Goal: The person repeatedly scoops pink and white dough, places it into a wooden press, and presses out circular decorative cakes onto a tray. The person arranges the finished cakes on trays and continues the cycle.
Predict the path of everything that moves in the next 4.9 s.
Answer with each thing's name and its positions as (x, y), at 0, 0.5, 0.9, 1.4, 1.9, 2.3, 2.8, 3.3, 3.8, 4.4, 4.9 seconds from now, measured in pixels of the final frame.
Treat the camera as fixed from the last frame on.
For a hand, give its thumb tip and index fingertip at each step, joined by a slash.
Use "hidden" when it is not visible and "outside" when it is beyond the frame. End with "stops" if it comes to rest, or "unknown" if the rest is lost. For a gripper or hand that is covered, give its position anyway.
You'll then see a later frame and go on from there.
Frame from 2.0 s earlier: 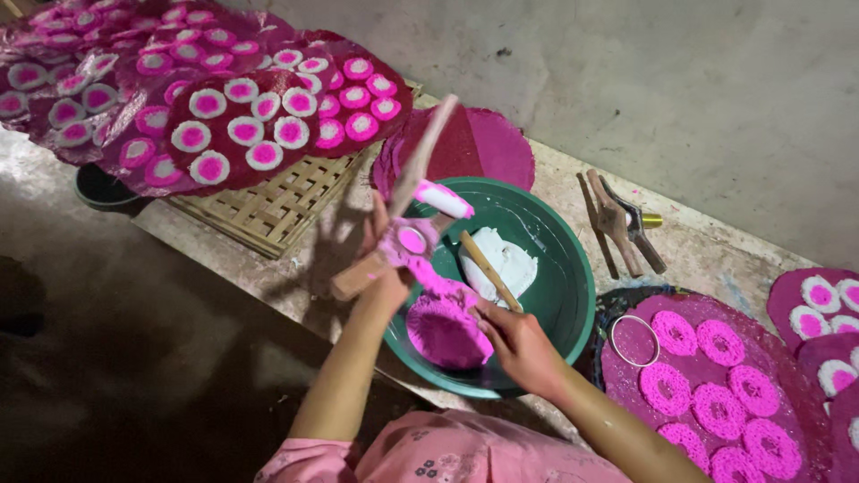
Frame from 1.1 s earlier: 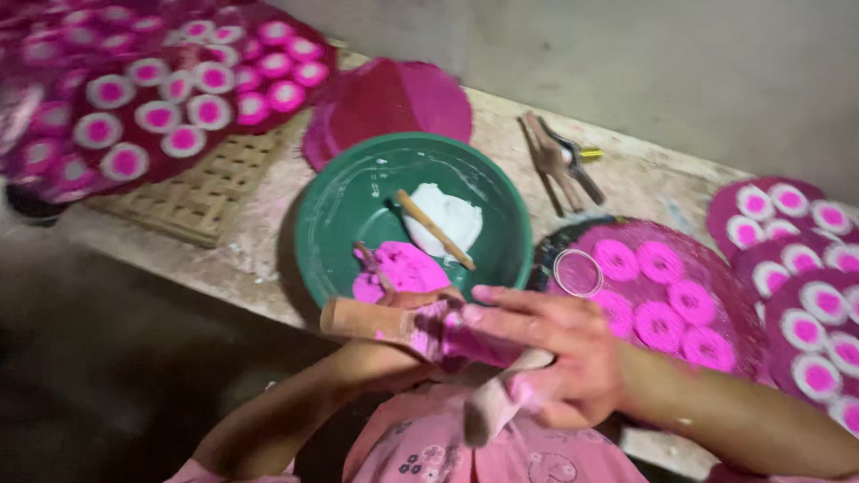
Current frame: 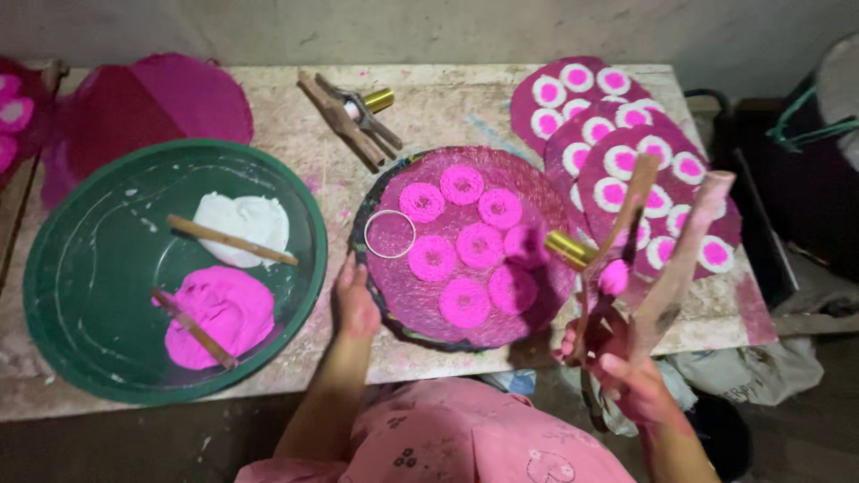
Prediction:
wooden press with pink dough: (620, 284) (556, 265) (451, 297) (424, 264) (433, 256) (407, 265) (554, 236) (678, 312) (601, 329) hidden hidden
wooden press with white dough: (349, 114) (349, 114) (349, 114) (349, 114) (349, 114) (349, 114) (349, 114) (349, 114) (349, 114) (349, 114) (367, 87)
thin white ring mold: (389, 233) (407, 284) (407, 289) (407, 289) (407, 289) (407, 289) (407, 287) (397, 295) (337, 360) (338, 339) (336, 339)
left hand: (366, 261)/(365, 238) (421, 322)/(374, 268) (311, 257)/(381, 204) (299, 225)/(320, 224) (324, 219)/(340, 217) (299, 219)/(312, 223) (427, 308)/(378, 249) (417, 323)/(369, 279) (362, 385)/(317, 338) (366, 346)/(365, 337) (303, 349)/(287, 322)
right hand: (606, 361)/(585, 308) (557, 340)/(534, 302) (529, 305)/(488, 340) (470, 268)/(500, 310) (470, 264)/(480, 270) (443, 277)/(455, 297) (624, 272)/(572, 286) (669, 366)/(642, 347) (592, 363)/(632, 364) (376, 156)/(399, 115) (370, 125)/(382, 115)

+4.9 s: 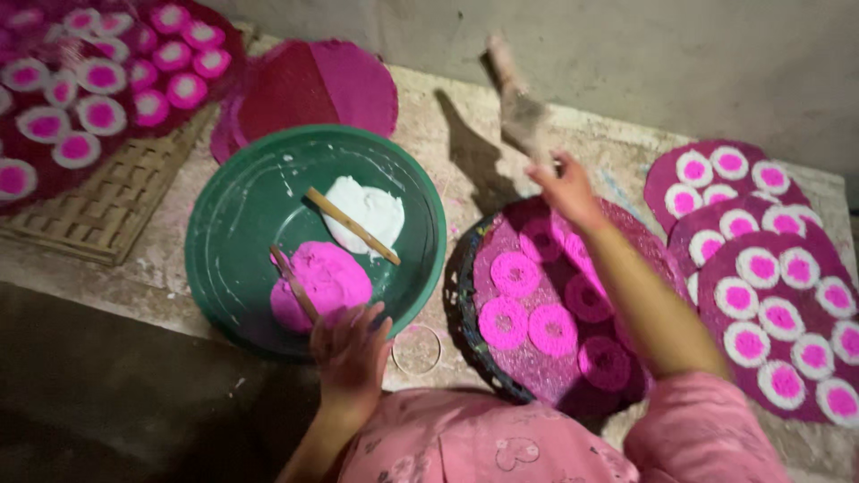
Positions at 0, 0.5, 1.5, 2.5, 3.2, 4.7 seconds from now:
wooden press with white dough: (523, 121) (561, 322) (558, 262) (593, 307) (595, 301) (425, 432)
left hand: (388, 348)/(385, 319) (445, 214)/(494, 226) (471, 173)/(490, 194) (517, 216)/(528, 237) (531, 200)/(541, 221) (391, 418)/(409, 401)
right hand: (517, 159)/(526, 150) (609, 344)/(586, 378) (608, 278)/(605, 305) (640, 328)/(648, 362) (636, 319)/(630, 345) outside/(457, 426)

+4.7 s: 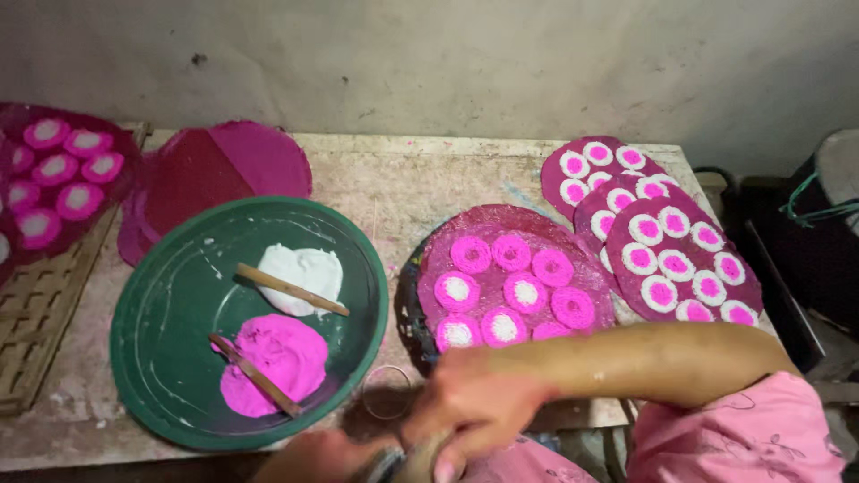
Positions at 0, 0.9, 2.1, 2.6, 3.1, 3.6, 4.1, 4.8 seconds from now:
wooden press with white dough: (409, 463) (304, 352) (30, 335) (185, 448) (199, 453) (193, 449) (184, 400) (237, 362)
light wooden spatula: (293, 290) (293, 290) (293, 290) (301, 346) (308, 339) (314, 349) (322, 362) (265, 350)
green plastic basin: (250, 322) (250, 322) (238, 348) (224, 357) stops
lump of white dough: (299, 279) (299, 279) (299, 279) (299, 279) (315, 349) (323, 347) (292, 344) (305, 350)
left hand: (374, 466)/(388, 443) (284, 405)/(317, 396) (73, 337)/(84, 328) (236, 429)/(198, 419) (240, 414)/(188, 409) (237, 413)/(188, 406) (214, 387)/(148, 376) (263, 370)/(235, 330)
right hand: outside/(434, 439) (348, 284)/(326, 278) (350, 351)/(333, 345) (318, 338)/(310, 338) (335, 330)/(326, 323) (327, 339)/(328, 337) (361, 337)/(357, 341) (347, 326)/(321, 313)

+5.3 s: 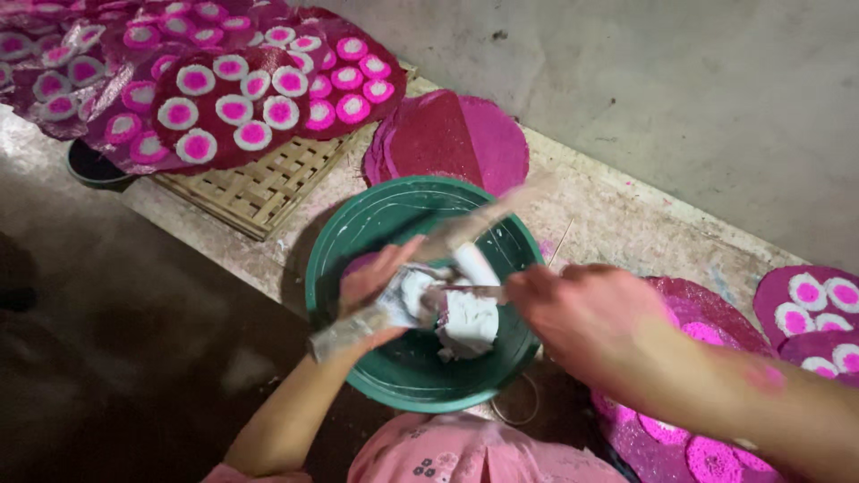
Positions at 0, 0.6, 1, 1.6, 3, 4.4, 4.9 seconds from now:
wooden press with white dough: (419, 284) (403, 251) (412, 248) (406, 244) (789, 466) (684, 388) (668, 387)
light wooden spatula: (470, 290) (464, 251) (468, 260) (484, 322) (504, 322) stops
round black lined tray: (695, 389) (695, 389) (695, 389) (695, 389) (664, 382) (691, 383) (691, 383)
magenta mesh mat with pink-rimmed cakes: (698, 394) (698, 394) (698, 394) (698, 394) (667, 381) (687, 387) (687, 387)
left hand: (431, 295)/(421, 236) (422, 253)/(398, 213) (435, 264)/(399, 201) (415, 277)/(432, 262) (590, 422)/(556, 357) (614, 281)/(627, 292) (618, 283)/(630, 297)
right hand: (545, 321)/(532, 300) (503, 288)/(489, 251) (492, 303)/(478, 267) (499, 303)/(496, 273) outside/(735, 474) (725, 429)/(706, 474) (704, 429)/(687, 452)

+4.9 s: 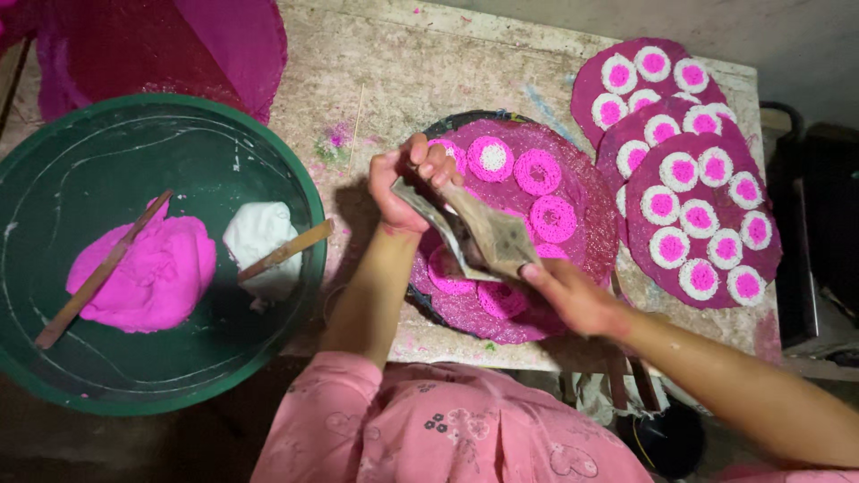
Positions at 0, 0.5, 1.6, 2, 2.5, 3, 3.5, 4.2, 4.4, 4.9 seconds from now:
wooden press with white dough: (486, 241) (555, 269) (589, 255) (597, 235) (586, 203) (608, 157) (580, 149) (369, 55) (325, 94) (309, 115)
left hand: (396, 152)/(415, 163) (464, 176)/(477, 187) (514, 149)/(526, 167) (528, 125)/(545, 136) (519, 91)/(536, 112) (523, 29)/(560, 52) (502, 30)/(526, 66) (393, 258)/(394, 243) (371, 298)/(371, 291) (381, 305)/(384, 294)
right hand: (529, 266)/(529, 286) (593, 299)/(591, 333) (621, 279)/(615, 312) (632, 257)/(600, 275) (615, 222)/(611, 254) (633, 178)/(617, 219) (599, 170)/(601, 198) (393, 99)/(415, 117) (328, 122)/(369, 108) (363, 139)/(360, 108)

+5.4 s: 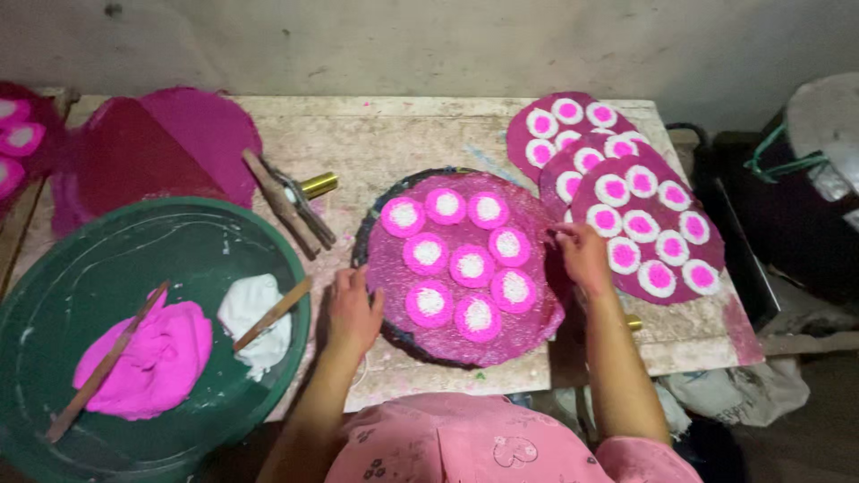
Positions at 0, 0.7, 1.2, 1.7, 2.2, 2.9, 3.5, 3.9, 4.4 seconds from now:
wooden press with pink dough: (593, 335) (593, 335) (593, 335) (593, 335) (593, 335) (608, 354) (644, 308) (553, 257) (466, 264)
thin white ring mold: hidden hidden hidden hidden hidden hidden (389, 321) (439, 285) (437, 291)
magenta mesh mat with pink-rimmed cakes: (466, 266) (463, 266) (501, 245) (683, 291) (687, 292) (667, 291) stops
left hand: (381, 289)/(366, 266) (363, 251)/(352, 252) (411, 215)/(403, 211) (622, 217)/(618, 214) (567, 226)/(572, 209) (359, 357)/(348, 344) (388, 360)/(384, 354) (433, 299)/(439, 283) (346, 210)/(379, 225)
right hand: (556, 229)/(553, 219) (520, 209)/(531, 205) (582, 211)/(584, 207) (788, 269)/(794, 270) (700, 321)/(707, 318) (615, 405)/(642, 377) (656, 365)/(623, 313) (588, 313)/(553, 290) (502, 264)/(513, 304)

